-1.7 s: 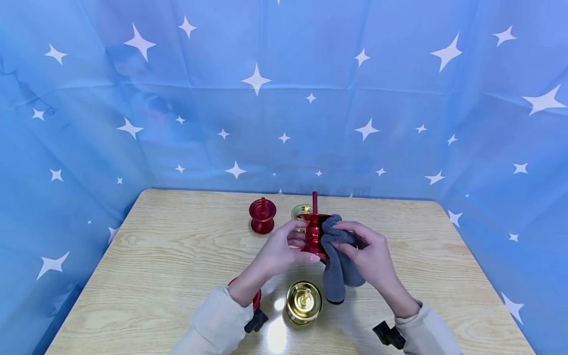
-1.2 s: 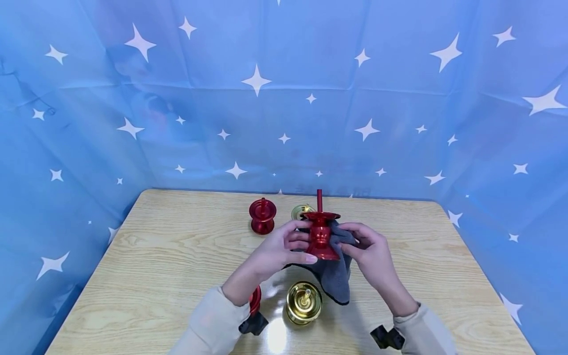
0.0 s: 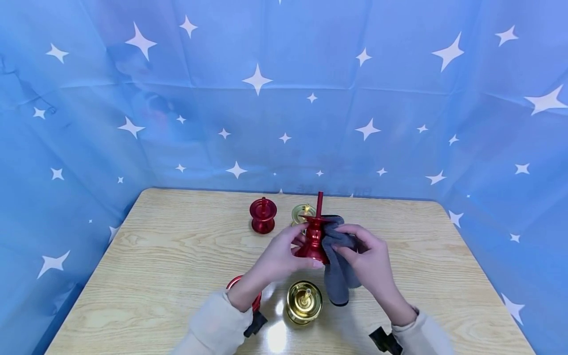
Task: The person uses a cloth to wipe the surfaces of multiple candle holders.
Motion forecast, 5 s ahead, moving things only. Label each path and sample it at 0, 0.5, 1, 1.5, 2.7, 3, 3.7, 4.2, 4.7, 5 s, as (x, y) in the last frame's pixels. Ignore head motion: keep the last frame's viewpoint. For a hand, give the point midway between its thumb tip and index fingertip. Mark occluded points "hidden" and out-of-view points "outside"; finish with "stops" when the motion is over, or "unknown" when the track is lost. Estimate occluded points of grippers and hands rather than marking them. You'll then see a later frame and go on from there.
left hand: (323, 244) (317, 241) (321, 241) (321, 242) (320, 240) (321, 242) (323, 245) (317, 224) (311, 225) (312, 228)

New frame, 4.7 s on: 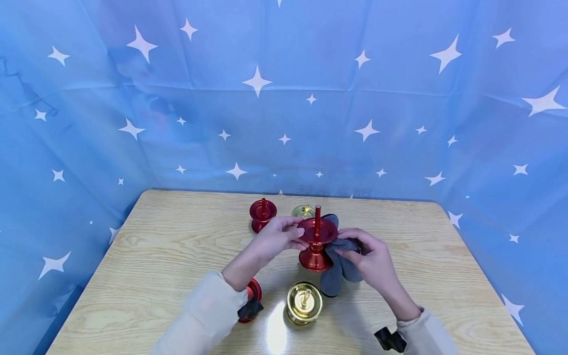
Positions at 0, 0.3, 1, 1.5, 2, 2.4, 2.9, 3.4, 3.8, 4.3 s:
red candle holder: (317, 244) (316, 242) (305, 251) (305, 254) stops
gold candle holder: (303, 213) (303, 213) (303, 213) (303, 213) (303, 213) (303, 213) (303, 213) (293, 226) (301, 219) (315, 214)
dark gray cloth: (340, 258) (344, 262) (355, 265) (354, 265) (355, 266) (354, 266) (355, 268) (355, 268) (356, 268) (357, 239)
left hand: (310, 226) (312, 229) (304, 243) (303, 246) (303, 243) (307, 214) (298, 215) (298, 219) (302, 213) (315, 208)
right hand: (344, 246) (349, 245) (367, 248) (365, 248) (365, 248) (363, 248) (363, 251) (362, 251) (364, 250) (373, 221)

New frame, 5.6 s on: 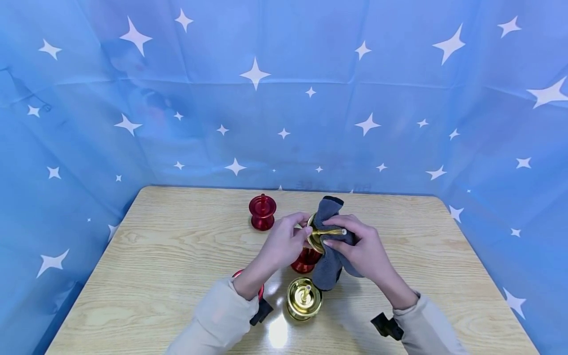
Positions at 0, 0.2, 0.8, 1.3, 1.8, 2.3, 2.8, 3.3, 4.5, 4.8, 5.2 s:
gold candle holder: (313, 234) (314, 237) (316, 237) (322, 229) (313, 233) (313, 245) (316, 248) (321, 221) (316, 226) (315, 220) (318, 238)
dark gray cloth: (335, 247) (334, 249) (341, 249) (358, 241) (341, 248) (335, 254) (348, 254) (348, 234) (336, 244) (332, 247) (344, 249)
left hand: (321, 226) (321, 228) (321, 227) (319, 221) (319, 219) (323, 225) (318, 233) (319, 218) (318, 221) (316, 215) (326, 225)
right hand: (331, 234) (331, 236) (336, 232) (362, 218) (337, 231) (331, 239) (341, 236) (361, 218) (343, 228) (339, 233) (346, 225)

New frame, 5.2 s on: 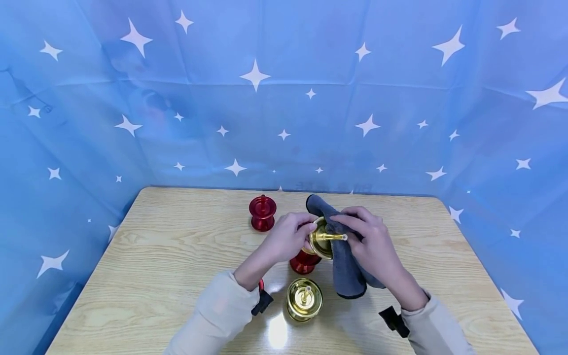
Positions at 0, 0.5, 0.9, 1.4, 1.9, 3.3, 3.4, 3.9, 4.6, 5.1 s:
gold candle holder: (318, 239) (314, 226) (318, 240) (322, 226) (321, 227) (315, 237) (315, 230) (318, 225) (319, 245) (314, 242)
dark gray cloth: (343, 249) (332, 251) (343, 253) (341, 255) (338, 259) (340, 253) (338, 254) (337, 253) (344, 254) (343, 252)
left hand: (326, 226) (317, 216) (326, 225) (325, 227) (321, 221) (320, 221) (317, 218) (320, 221) (325, 234) (316, 226)
right hand: (346, 226) (342, 238) (347, 229) (351, 225) (348, 233) (345, 236) (344, 238) (346, 233) (343, 234) (348, 233)

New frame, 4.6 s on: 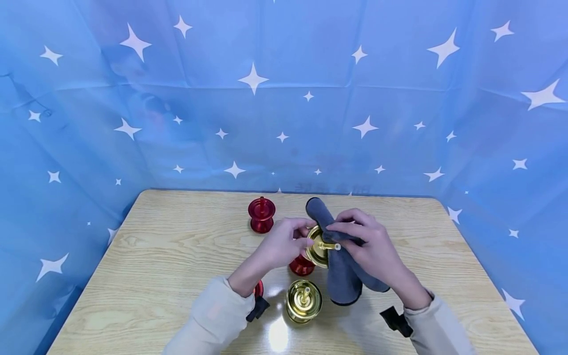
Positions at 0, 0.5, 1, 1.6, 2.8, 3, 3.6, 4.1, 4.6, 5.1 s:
gold candle holder: (317, 246) (312, 243) (310, 221) (315, 223) (314, 230) (318, 226) (316, 230) stops
left hand: (323, 235) (314, 227) (301, 206) (321, 224) (321, 229) (322, 226) (323, 228) stops

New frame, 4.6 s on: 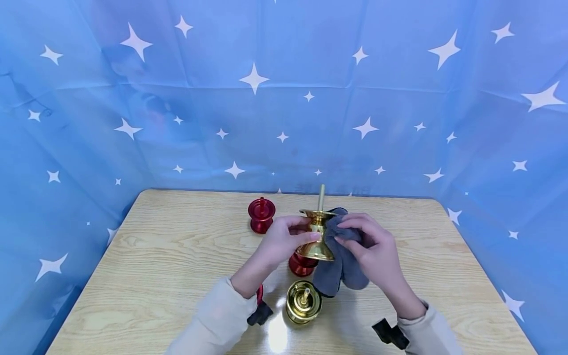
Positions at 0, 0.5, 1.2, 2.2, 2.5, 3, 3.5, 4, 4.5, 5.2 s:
gold candle holder: (317, 234) (315, 235) (320, 234) (305, 207) (303, 214) (302, 222) stops
dark gray cloth: (340, 252) (337, 255) (342, 249) (353, 257) (353, 261) (353, 262) (353, 262) (355, 263) stops
left hand: (325, 229) (326, 231) (324, 220) (303, 200) (303, 205) (300, 217) (302, 217) (297, 188) (257, 197) (257, 208)
right hand: (345, 235) (341, 238) (351, 237) (363, 237) (361, 240) (360, 243) (360, 243) (361, 243) (362, 244) (367, 240)

